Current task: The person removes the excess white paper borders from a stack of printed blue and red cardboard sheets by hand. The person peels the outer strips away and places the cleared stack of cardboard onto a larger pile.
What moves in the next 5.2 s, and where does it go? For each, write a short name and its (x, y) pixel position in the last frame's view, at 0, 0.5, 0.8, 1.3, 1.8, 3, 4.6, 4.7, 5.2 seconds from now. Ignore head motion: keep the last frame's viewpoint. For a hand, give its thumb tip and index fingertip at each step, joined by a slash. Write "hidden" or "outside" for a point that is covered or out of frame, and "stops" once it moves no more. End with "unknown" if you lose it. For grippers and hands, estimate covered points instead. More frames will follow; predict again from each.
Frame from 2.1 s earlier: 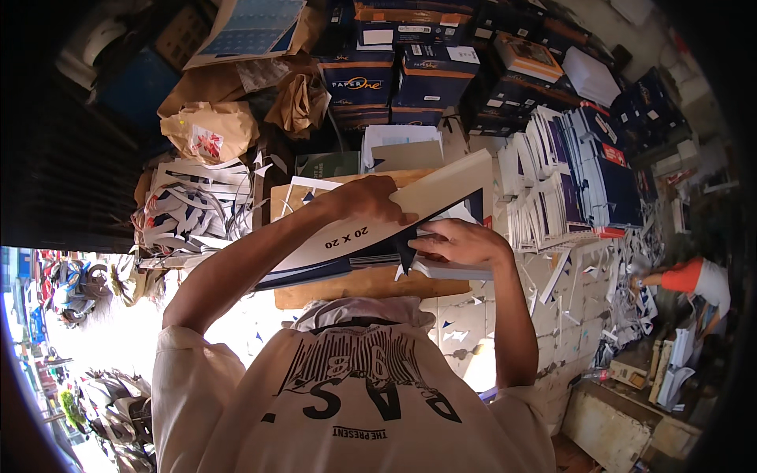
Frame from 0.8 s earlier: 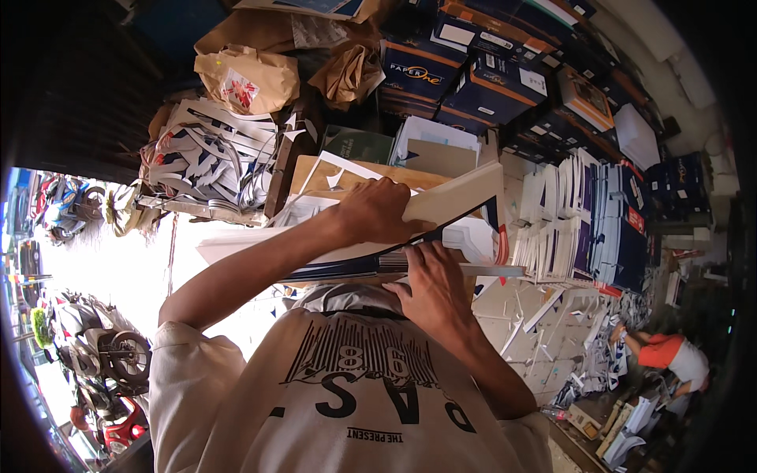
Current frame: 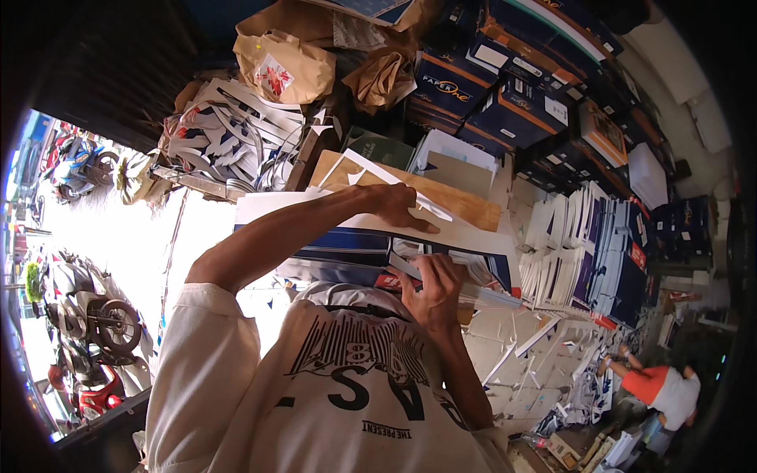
stack of blue and red printed cardboard sheets: (376, 272) (377, 275) (377, 289) (371, 297) (374, 286) (374, 303) (367, 317) (367, 318) (363, 326)
bundle of white paper border strips: (390, 222) (394, 230) (405, 245) (395, 238) (384, 230) (409, 233) (397, 205) (392, 203) (383, 212)
left hand: (436, 234)/(403, 216) (404, 231)/(374, 203) (403, 239)/(388, 232) (365, 314)/(347, 243) (343, 282)/(351, 257) (361, 289)/(369, 273) (391, 197)/(386, 180) (407, 200)/(387, 184) (333, 321)/(343, 293)
right hand: (404, 274)/(416, 268) (393, 280)/(414, 276) (387, 293)/(405, 290) (395, 298)/(411, 287) (372, 260)/(396, 231) (383, 236)/(409, 231) (369, 330)/(376, 321) (378, 340)/(383, 327) (407, 356)/(406, 326)

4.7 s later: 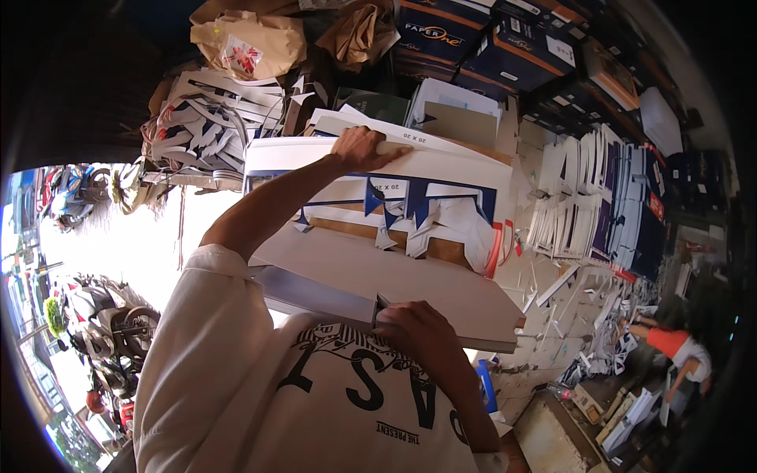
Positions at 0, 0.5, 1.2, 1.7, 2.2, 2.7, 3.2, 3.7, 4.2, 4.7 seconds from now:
stack of blue and red printed cardboard sheets: (376, 293) (374, 300) (371, 297) (371, 297) (371, 297) (371, 297) (371, 297) (364, 298) (369, 279) (360, 243)
bundle of white paper border strips: (384, 166) (370, 186) (370, 186) (370, 186) (370, 186) (410, 135) (403, 121) (409, 152) (65, 224) hidden
single blue and red printed cardboard sheet: hidden (362, 281) (350, 266) (366, 216) (396, 195) (391, 193) (392, 174) (368, 159) outside hidden
left hand: (401, 160)/(378, 144) (334, 313)/(344, 276) (321, 249)/(320, 238) (297, 171)/(279, 140) (349, 228)/(365, 178) (334, 227)/(343, 175) (314, 206)/(291, 166) (284, 344)/(318, 294) (310, 293)/(327, 281) (332, 264)/(334, 265)
right hand: (384, 328)/(388, 314) (418, 339)/(416, 303) (418, 316)/(417, 301) (448, 200)/(454, 201) (502, 172)/(543, 152) (478, 228)/(493, 244) (475, 214)/(484, 223) (468, 168)/(473, 162) unknown

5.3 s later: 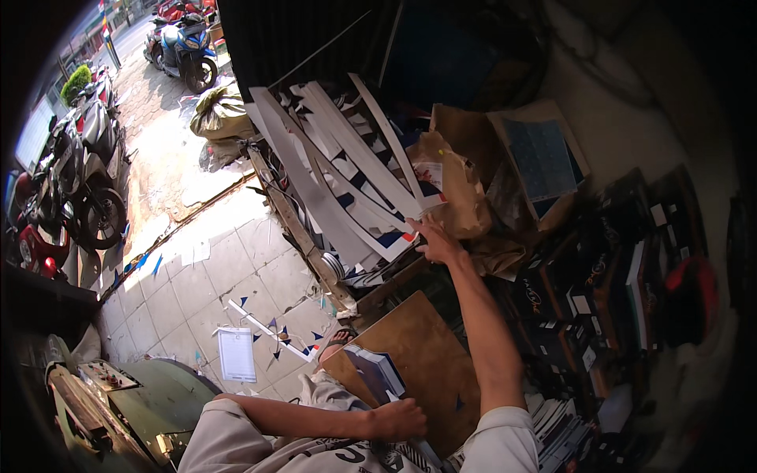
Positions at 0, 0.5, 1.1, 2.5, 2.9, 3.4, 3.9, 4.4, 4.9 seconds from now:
stack of blue and red printed cardboard sheets: (390, 396) (393, 414) outside outside outside (548, 456) (543, 468) (544, 462) (548, 459)
left hand: (408, 433)/(406, 432) (424, 445)/(430, 442) outside outside outside/(575, 469) (553, 461)/(550, 453) (576, 427)/(578, 413) (580, 424)/(572, 409) (574, 434)/(564, 425)
right hand: (423, 244)/(412, 215) (495, 425)/(502, 402) (363, 469)/(362, 462) unknown

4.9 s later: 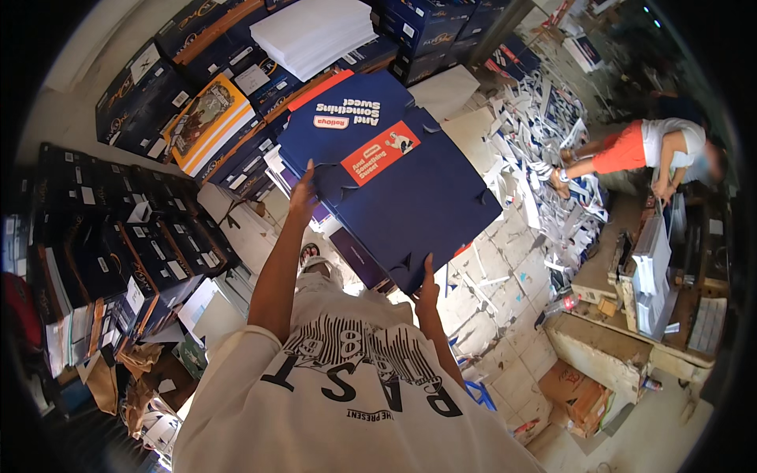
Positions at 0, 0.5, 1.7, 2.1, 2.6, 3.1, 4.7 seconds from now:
stack of blue and red printed cardboard sheets: (388, 175) (388, 173) (394, 195) (393, 198) (392, 211) (388, 194) (428, 165)
left hand: (309, 166)/(307, 170) (285, 143)/(272, 155) (290, 158)/(274, 159) (337, 123)/(319, 121) (300, 121)/(301, 115) (218, 105)/(218, 94) (292, 55)/(301, 53)
right hand: (429, 258)/(415, 268) (424, 261)/(422, 269) (441, 286)/(446, 287) (503, 224)/(482, 225) (447, 290)/(487, 295) (488, 344)/(491, 337) (482, 261)/(498, 256)

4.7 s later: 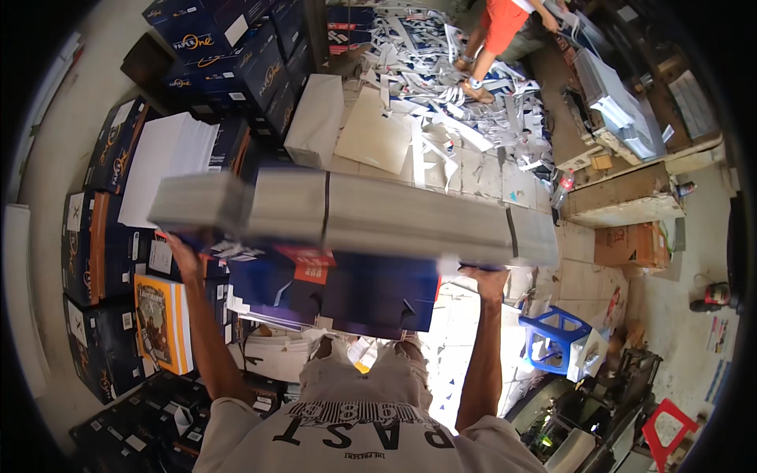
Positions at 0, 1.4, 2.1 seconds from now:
stack of blue and red printed cardboard sheets: (355, 225) (336, 242) (350, 310)
left hand: (167, 228)/(174, 213) (242, 195)/(233, 188) (243, 335)/(244, 342)
right hand: (472, 262)/(483, 238) (420, 260)/(430, 257) (461, 241)/(452, 243)

